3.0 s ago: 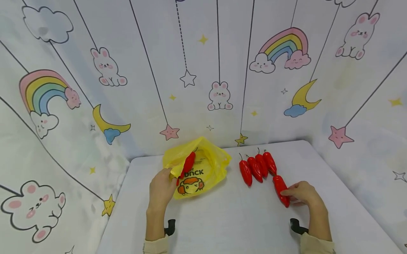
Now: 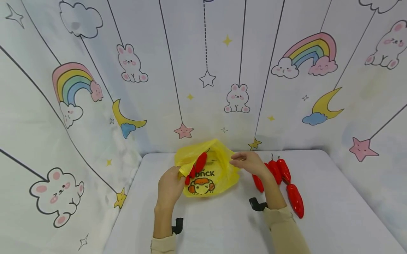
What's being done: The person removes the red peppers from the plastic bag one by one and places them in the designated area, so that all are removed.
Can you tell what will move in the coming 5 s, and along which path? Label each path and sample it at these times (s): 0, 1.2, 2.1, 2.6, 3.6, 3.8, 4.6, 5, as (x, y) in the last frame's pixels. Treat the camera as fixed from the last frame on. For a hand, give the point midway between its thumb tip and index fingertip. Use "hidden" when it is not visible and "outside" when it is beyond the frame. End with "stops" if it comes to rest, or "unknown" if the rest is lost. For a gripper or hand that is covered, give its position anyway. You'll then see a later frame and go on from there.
right hand: (232, 161) (210, 161) (211, 159) (207, 159) (203, 162) (203, 161) (204, 159) (206, 162)

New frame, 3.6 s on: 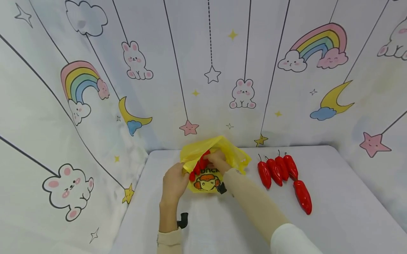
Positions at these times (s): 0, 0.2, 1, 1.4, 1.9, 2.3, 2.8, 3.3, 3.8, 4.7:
red pepper: (205, 160) (205, 160) (206, 160) (207, 161) (209, 164) (211, 168) (217, 171) (227, 175) (238, 175) (253, 181)
right hand: (208, 158) (209, 158) (210, 155) (211, 159) (212, 164) (215, 167) (221, 170) (230, 173) (242, 172) (257, 178)

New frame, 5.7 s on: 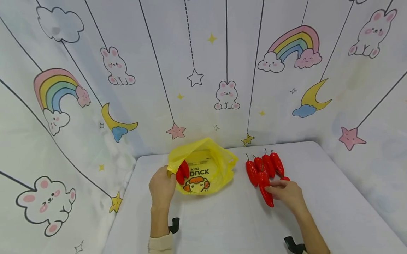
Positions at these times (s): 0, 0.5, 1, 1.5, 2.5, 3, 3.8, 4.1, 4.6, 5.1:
red pepper: (265, 188) (270, 192) (274, 193) stops
right hand: (270, 187) (276, 191) (279, 193) (280, 195) (280, 191) (250, 178) (215, 162) (208, 160) (196, 166) (190, 171)

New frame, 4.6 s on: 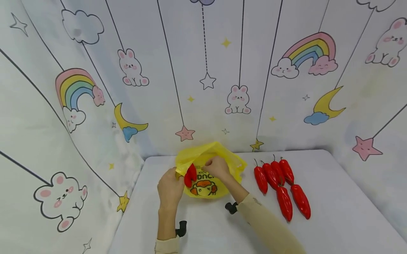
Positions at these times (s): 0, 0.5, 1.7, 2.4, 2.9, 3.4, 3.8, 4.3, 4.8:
red pepper: (192, 173) (192, 173) (192, 172) (196, 170) (198, 170) (201, 170) (204, 171) (210, 177) (219, 181)
right hand: (205, 169) (198, 174) (196, 174) (200, 173) (202, 174) (205, 175) (209, 177) (215, 183) (223, 187)

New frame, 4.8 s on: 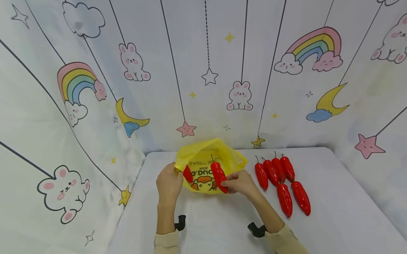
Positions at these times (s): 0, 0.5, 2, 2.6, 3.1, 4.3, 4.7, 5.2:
red pepper: (219, 177) (230, 180) (273, 198) (280, 198) stops
right hand: (224, 183) (235, 186) (278, 205) (286, 207) (288, 207) (226, 174) (214, 168) (206, 164)

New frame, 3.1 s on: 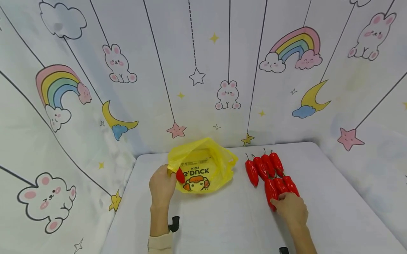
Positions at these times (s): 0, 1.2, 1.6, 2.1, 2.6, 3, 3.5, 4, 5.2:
right hand: (278, 201) (217, 172) (205, 168) (196, 164) (189, 166) (187, 166) (184, 168) (180, 167) (176, 173)

